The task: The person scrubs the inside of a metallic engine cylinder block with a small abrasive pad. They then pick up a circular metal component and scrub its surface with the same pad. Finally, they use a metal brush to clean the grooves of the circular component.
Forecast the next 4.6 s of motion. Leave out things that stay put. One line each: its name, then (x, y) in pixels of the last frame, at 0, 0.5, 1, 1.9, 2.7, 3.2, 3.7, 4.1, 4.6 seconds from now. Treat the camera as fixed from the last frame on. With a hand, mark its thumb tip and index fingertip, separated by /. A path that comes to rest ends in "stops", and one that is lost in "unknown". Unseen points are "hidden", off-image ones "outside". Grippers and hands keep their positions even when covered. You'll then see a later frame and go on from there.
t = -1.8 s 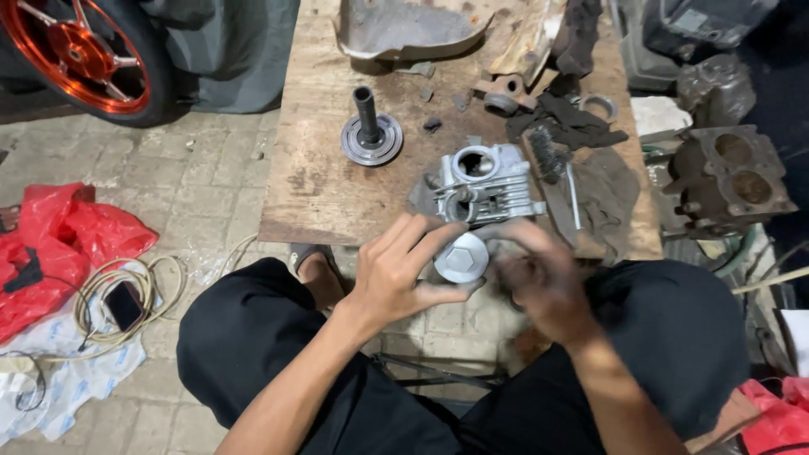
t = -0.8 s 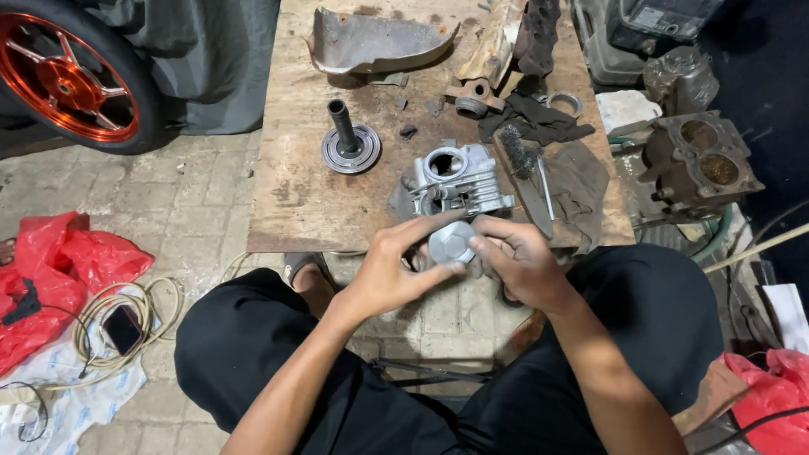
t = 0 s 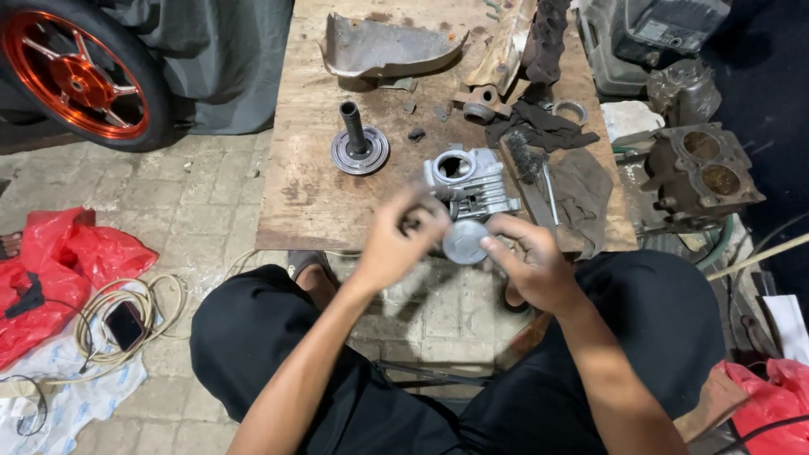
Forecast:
round silver metal cap: (465, 241) (469, 236) (458, 247) (464, 260) (479, 230) (456, 243) (446, 250) (455, 239) (451, 237)
left hand: (453, 222)/(444, 199) (397, 182)/(395, 215) (449, 239)/(428, 251) (454, 248)/(440, 243) (444, 227)/(464, 189) (452, 211)/(481, 247) (423, 209)/(464, 261) (439, 210)/(460, 253) (430, 217)/(468, 231)
right hand: (486, 239)/(481, 246) (490, 229)/(483, 242) (486, 239)/(470, 241) (481, 252)/(476, 262) (479, 232)/(483, 229) (509, 232)/(489, 228) (505, 230)/(497, 221) (486, 239)/(493, 227) (483, 237)/(484, 226)

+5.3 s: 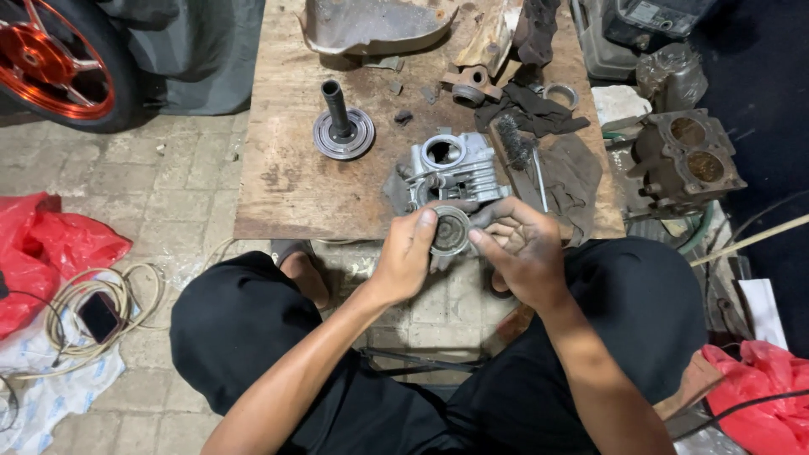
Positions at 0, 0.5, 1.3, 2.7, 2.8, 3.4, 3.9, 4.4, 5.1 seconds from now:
round silver metal cap: (447, 231) (459, 235) (431, 221) (443, 217) (444, 220) (446, 221) (444, 220) (456, 235) (447, 228)
small grey abrasive pad: (478, 222) (492, 214) (473, 225) (474, 220) (475, 216) (476, 213) (476, 222) (489, 220) (482, 227)
left hand: (431, 207)/(472, 211) (445, 219)/(474, 224) (417, 197)/(437, 218) (437, 193)/(450, 217) (440, 200)/(451, 219) (436, 199)/(453, 221) (439, 199)/(455, 215) (460, 218)/(472, 237) (446, 206)/(461, 228)
right hand: (473, 233)/(478, 221) (490, 216)/(502, 204) (478, 225)/(463, 227) (471, 223)/(476, 216) (476, 217)/(478, 213) (475, 215)/(476, 210) (469, 225)/(470, 219) (484, 221)/(485, 220) (477, 231)/(477, 232)

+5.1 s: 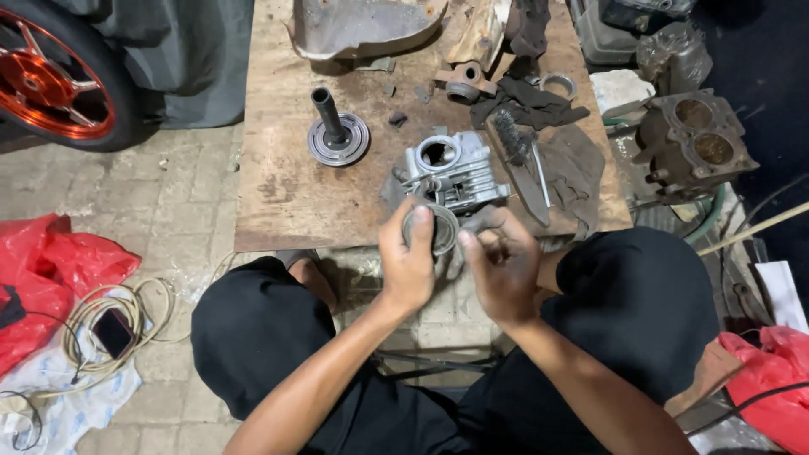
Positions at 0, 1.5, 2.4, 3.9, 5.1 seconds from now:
round silver metal cap: (431, 230) (448, 244) (433, 221) (453, 258) (434, 253)
left hand: (427, 208)/(445, 229) (449, 227)/(461, 244) (422, 196)/(439, 220) (454, 241)/(455, 254) (424, 221)/(426, 259)
right hand: (461, 232)/(462, 233) (472, 215)/(479, 216) (464, 224)/(473, 217) (466, 233)/(465, 226) (455, 236)/(459, 230)

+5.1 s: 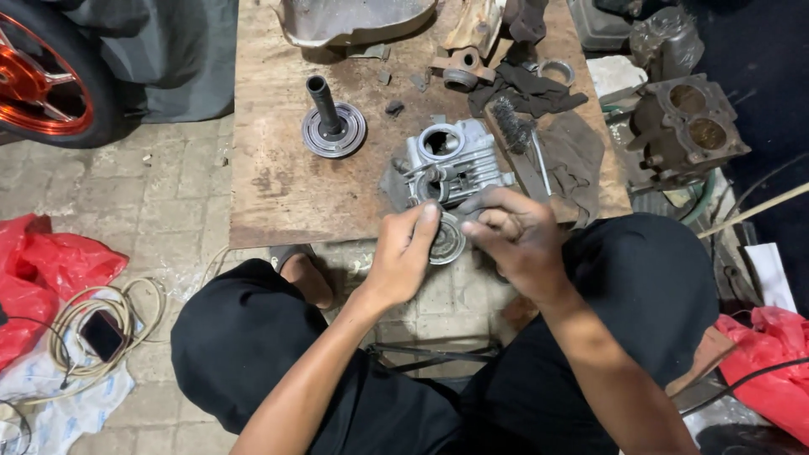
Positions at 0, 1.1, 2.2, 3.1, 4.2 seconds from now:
round silver metal cap: (440, 239) (451, 247) (438, 238) (429, 224) (443, 227)
small grey abrasive pad: (466, 220) (460, 218) (464, 216) (462, 214) (462, 203)
left hand: (429, 207)/(432, 246) (440, 214)/(443, 250) (420, 201)/(441, 239) (412, 192)/(420, 236) (431, 201)/(453, 229)
right hand: (461, 222)/(465, 216) (471, 222)/(465, 222) (466, 218)/(460, 212) (467, 216)/(467, 207) (464, 203)/(462, 196)

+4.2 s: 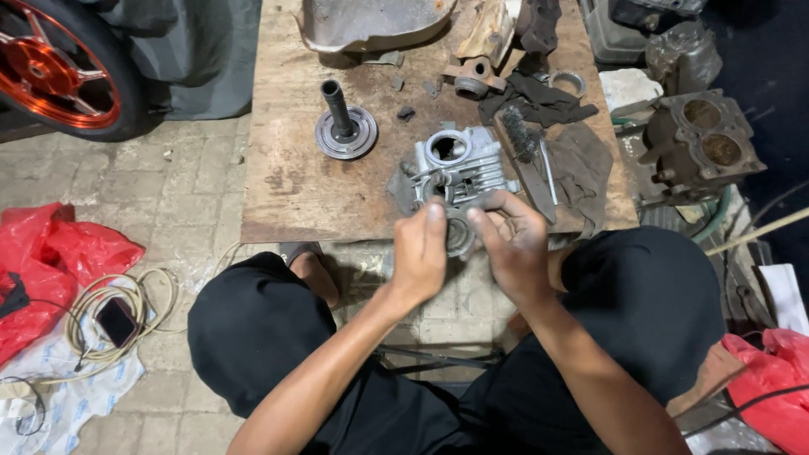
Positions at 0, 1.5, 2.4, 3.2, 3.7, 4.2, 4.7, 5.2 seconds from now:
round silver metal cap: (451, 233) (438, 226) (441, 227) (452, 231) (447, 234) (449, 246) (448, 247) (449, 253)
small grey abrasive pad: (471, 210) (458, 225) (467, 210) (490, 207) (479, 222) (470, 221) (475, 228) (469, 230)
left hand: (441, 206)/(462, 235) (409, 204)/(445, 223) (422, 203)/(447, 229) (439, 199)/(454, 243) (433, 201)/(446, 242) (438, 212)/(446, 257) (437, 204)/(440, 258) (444, 217)/(431, 264)
right hand: (474, 210)/(471, 203) (454, 225)/(453, 221) (467, 212)/(463, 221) (492, 189)/(481, 201) (481, 226)/(488, 213) (478, 223)/(470, 227) (479, 234)/(477, 229) (478, 235)/(476, 237)

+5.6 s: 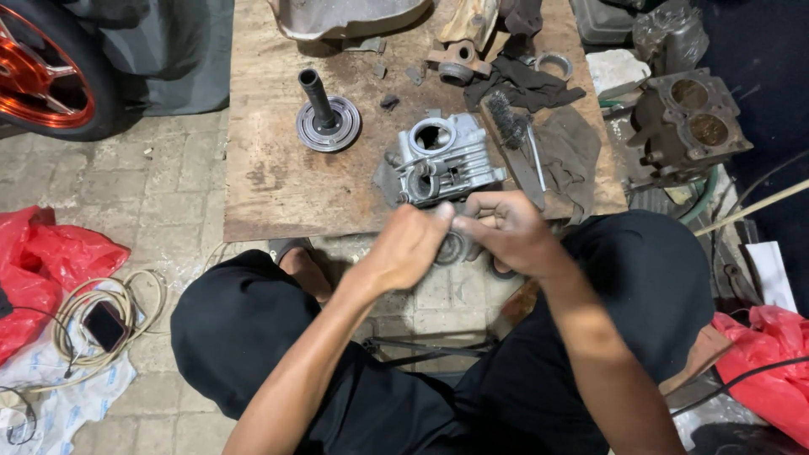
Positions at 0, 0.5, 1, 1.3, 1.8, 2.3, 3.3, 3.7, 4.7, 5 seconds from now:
round silver metal cap: (444, 243) (447, 246) (428, 226) (447, 243) (433, 234) (447, 245) (436, 227) (433, 217) (447, 239) (444, 238)
left hand: (448, 217)/(428, 259) (448, 206)/(431, 260) (411, 181)/(430, 236) (445, 207)/(445, 257) (412, 188)/(433, 241) (437, 207)/(433, 259) (414, 193)/(446, 231) (397, 185)/(443, 217) (430, 207)/(436, 250) (432, 208)/(434, 250)
right hand: (464, 214)/(467, 223) (465, 211)/(463, 220) (461, 223)/(461, 219) (461, 208)/(458, 206) (459, 220)/(456, 215) (467, 219)/(467, 213) (460, 205)/(456, 204) (464, 202)/(464, 207) (457, 210)/(463, 213) (463, 203)/(462, 204)

